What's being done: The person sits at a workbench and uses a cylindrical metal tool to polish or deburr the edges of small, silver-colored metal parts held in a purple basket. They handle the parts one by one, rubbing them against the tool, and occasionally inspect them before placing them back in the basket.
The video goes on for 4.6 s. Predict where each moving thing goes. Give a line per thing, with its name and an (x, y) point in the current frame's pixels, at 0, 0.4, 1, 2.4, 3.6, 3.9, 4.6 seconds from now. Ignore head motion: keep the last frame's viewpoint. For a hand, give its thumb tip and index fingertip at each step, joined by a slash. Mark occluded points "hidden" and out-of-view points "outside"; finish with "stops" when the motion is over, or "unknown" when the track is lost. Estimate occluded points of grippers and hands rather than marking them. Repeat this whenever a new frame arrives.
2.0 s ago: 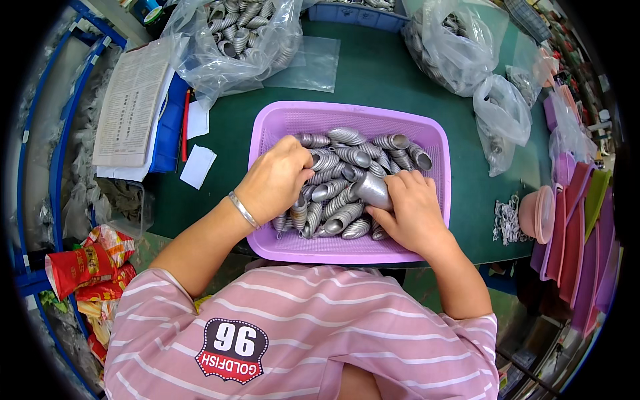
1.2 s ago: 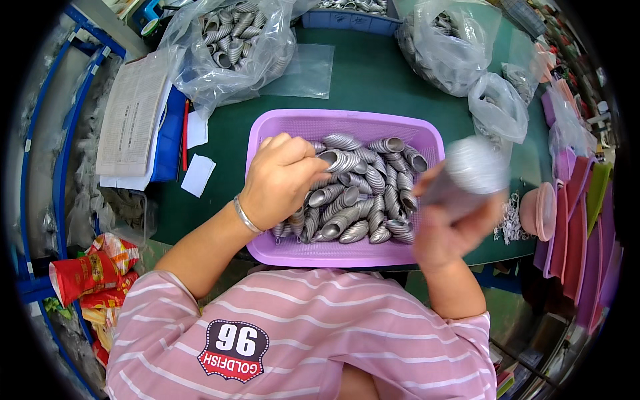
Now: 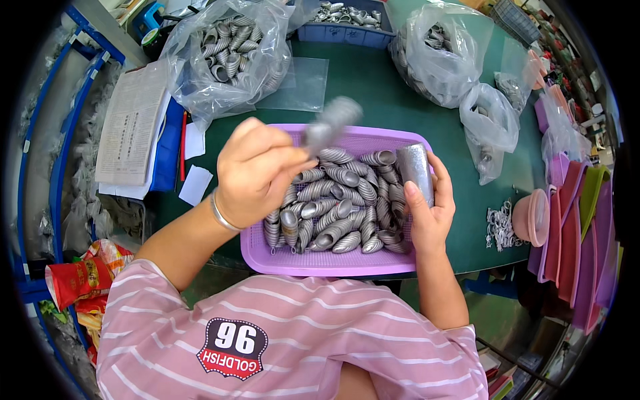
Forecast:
silver metal cylinder tool: (416, 175) (426, 175) (420, 176) (378, 195) (389, 185) (416, 180) (450, 173)
ribbed silver metal part: hidden hidden (331, 185) (331, 196) (349, 173) (344, 164) (349, 166)
left hand: (303, 179)/(306, 177) (345, 189)/(350, 174) (325, 195)/(327, 174) (341, 205)/(329, 194) (338, 177)/(333, 172) (338, 169)/(328, 165) (341, 173)/(330, 168)
right hand: (407, 185)/(426, 157) (418, 181)/(435, 156) (412, 184)/(430, 158) (372, 209)/(384, 174) (384, 199)/(401, 165) (396, 209)/(425, 167) (414, 206)/(433, 163)

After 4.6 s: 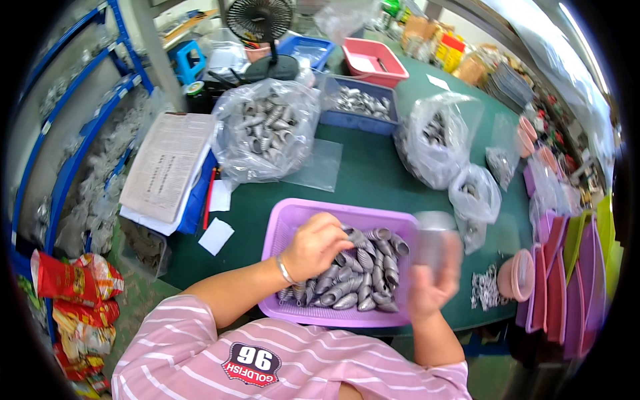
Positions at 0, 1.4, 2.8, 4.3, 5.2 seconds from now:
silver metal cylinder tool: (432, 243) (418, 259) (369, 282) (428, 266) (375, 277)
left hand: (347, 242)/(338, 237) (343, 248)/(350, 238) (342, 251)/(335, 249) (387, 312)/(389, 307) (332, 264)/(338, 246)
right hand: (403, 269)/(419, 236) (415, 265)/(428, 246) (378, 291)/(389, 262) (425, 274)/(439, 253) (377, 288)/(381, 264)

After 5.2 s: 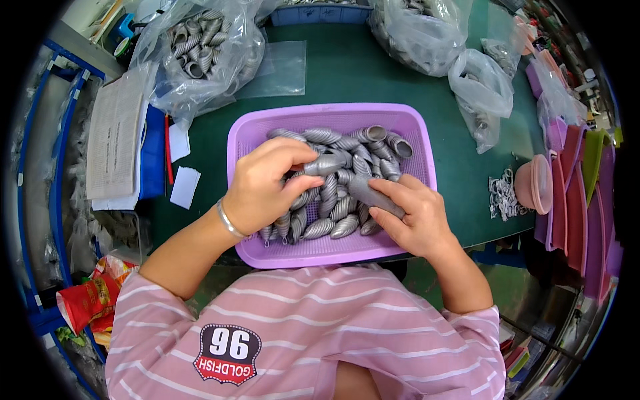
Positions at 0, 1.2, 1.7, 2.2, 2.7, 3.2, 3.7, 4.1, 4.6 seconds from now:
silver metal cylinder tool: (375, 195) (362, 181) (311, 304) hidden hidden hidden hidden hidden hidden
left hand: (316, 186)/(316, 163) (223, 242)/(220, 244) (240, 225)/(232, 231) (196, 302)/(193, 299) (186, 351)/(188, 351) (131, 315)/(133, 316) (102, 254)/(104, 256) (89, 188)/(92, 189) (90, 131)/(91, 133)
right hand: (380, 209)/(379, 177) (378, 191)/(374, 191) (230, 251)/(220, 262) (120, 247)/(111, 247) (113, 216)/(106, 213) (127, 218)/(128, 213) (106, 209)/(116, 204) (110, 158)/(118, 157) (119, 73)/(125, 74)

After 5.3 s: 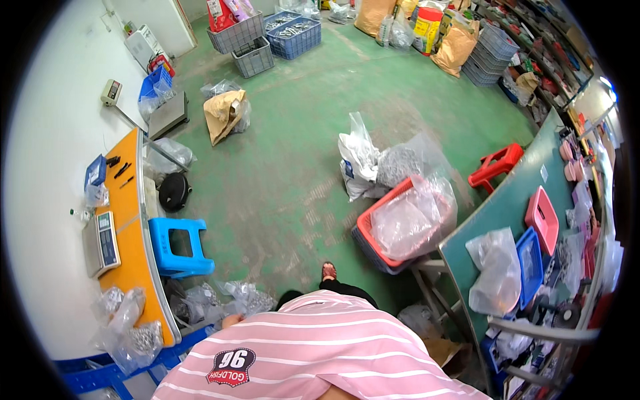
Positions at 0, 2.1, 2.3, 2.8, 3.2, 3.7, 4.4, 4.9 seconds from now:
black device with orange trim: hidden hidden hidden (574, 158) (574, 158) (574, 158) (573, 164) (579, 128)
left hand: (243, 315)/(243, 317) (410, 56)/(409, 56) (426, 64)/(425, 65) (487, 71)/(487, 72) (504, 93)/(504, 94) (528, 104)/(528, 105) (547, 115)/(547, 116) (568, 117)/(570, 124)
right hand: (381, 293)/(382, 294) (432, 147)/(429, 151) (489, 124)/(489, 128) (502, 130)/(500, 133) (561, 148)/(561, 148) (578, 160)/(577, 162) (572, 165)/(570, 166) (577, 125)/(578, 133)

